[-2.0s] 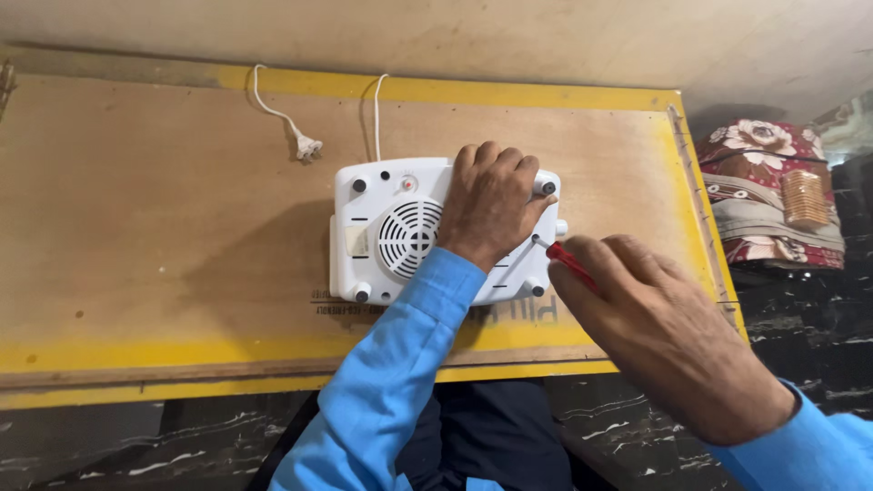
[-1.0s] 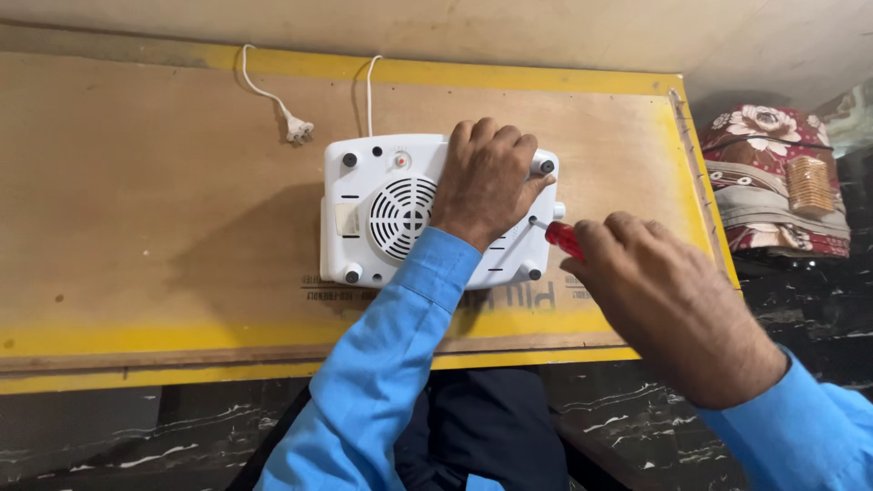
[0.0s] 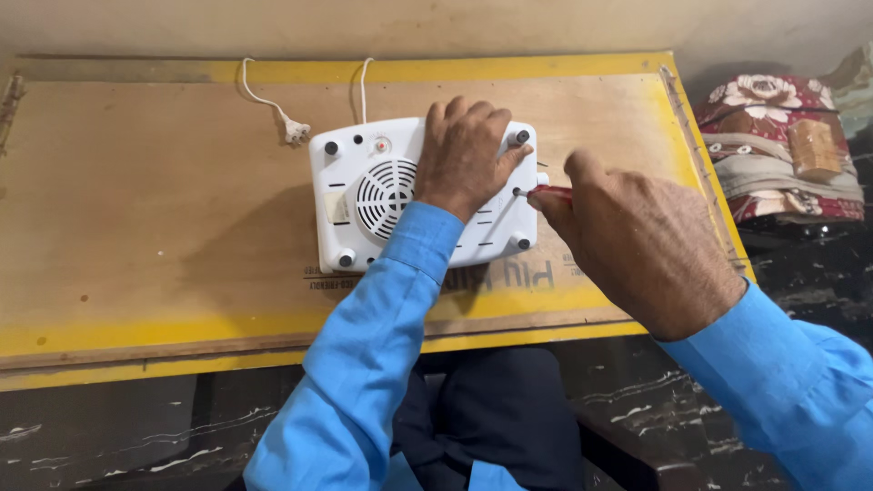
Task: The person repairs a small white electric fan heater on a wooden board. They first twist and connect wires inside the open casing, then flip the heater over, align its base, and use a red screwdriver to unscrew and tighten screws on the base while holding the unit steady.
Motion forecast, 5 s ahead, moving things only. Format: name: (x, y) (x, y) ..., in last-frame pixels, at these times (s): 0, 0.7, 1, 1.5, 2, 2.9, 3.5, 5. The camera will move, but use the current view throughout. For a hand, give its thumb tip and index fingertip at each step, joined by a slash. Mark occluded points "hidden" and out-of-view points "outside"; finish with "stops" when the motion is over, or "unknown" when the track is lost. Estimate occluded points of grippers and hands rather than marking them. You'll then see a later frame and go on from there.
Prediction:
white electric fan heater: (423, 194) (423, 196) (424, 197) (421, 201) (419, 204) (413, 208) (430, 209) (444, 202)
red-handled screwdriver: (546, 194) (544, 196) (540, 200) (544, 193) (657, 176) (599, 188) stops
small metal screw: (543, 165) (543, 165) (543, 165) (543, 165) (543, 165) (543, 165) hidden (401, 153)
left hand: (531, 148)/(503, 132) (531, 155)/(506, 139) (532, 156)/(507, 140) (530, 161)/(504, 142) (528, 166)/(504, 144) (525, 171)/(499, 145) (538, 171)/(512, 144) (346, 151)/(348, 129)
right hand: (541, 211)/(588, 203) (546, 232)/(568, 190) (557, 240)/(580, 211) (567, 252)/(554, 205) (688, 202)/(705, 184) (566, 203)/(571, 182) (533, 173)/(544, 163) (410, 163)/(403, 147)

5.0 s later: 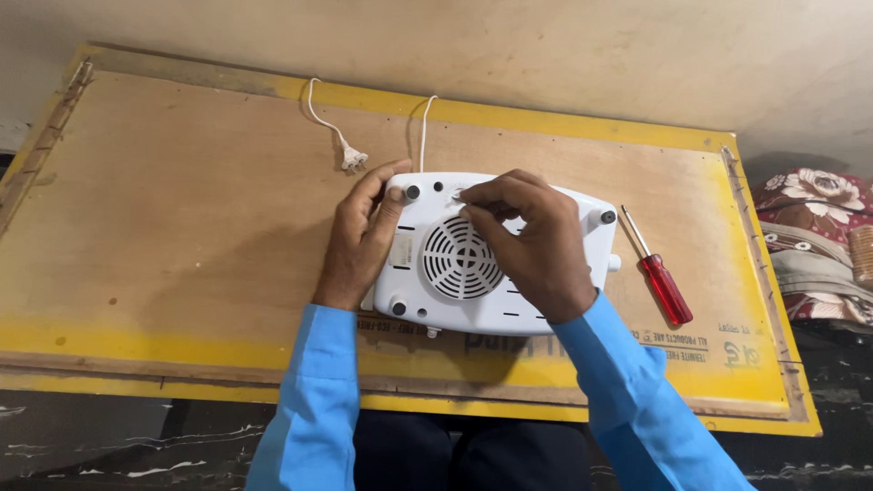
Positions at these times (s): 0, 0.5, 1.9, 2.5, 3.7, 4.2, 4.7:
small metal screw: (458, 199) (437, 197) (432, 348) hidden (419, 356) (442, 195) (441, 194)
right hand: (469, 213)/(465, 196) (442, 208)/(444, 196) (477, 337)/(472, 345) (427, 404)/(413, 364) (442, 385)/(424, 358) (453, 207)/(449, 190) (449, 203)/(446, 191)

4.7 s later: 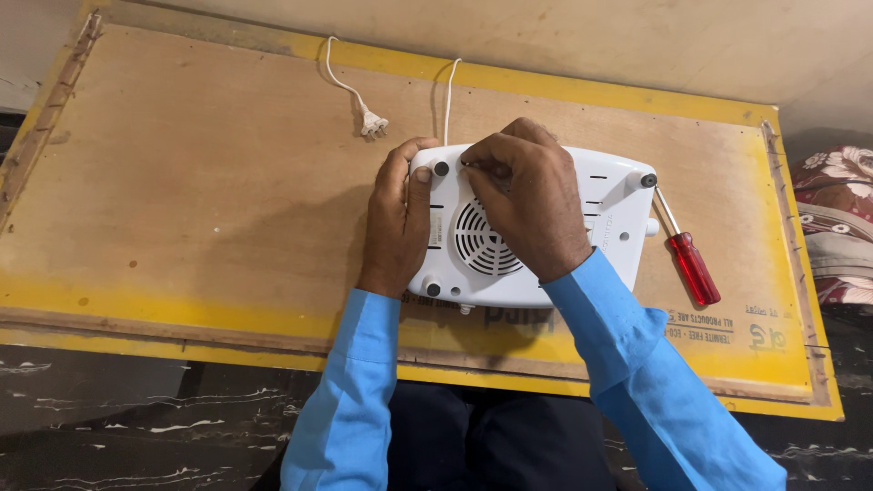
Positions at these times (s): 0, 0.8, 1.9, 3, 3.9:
red-handled screwdriver: (681, 244) (681, 244) (678, 246) (724, 200) (543, 153)
left hand: (425, 165)/(431, 144) (424, 166)/(432, 145) (414, 167)/(423, 149) (437, 178)/(427, 148) (456, 181)/(433, 145)
right hand: (473, 173)/(471, 161) (478, 195)/(473, 177) (676, 267)/(710, 239) (766, 246)/(820, 215) (539, 180)/(587, 117)

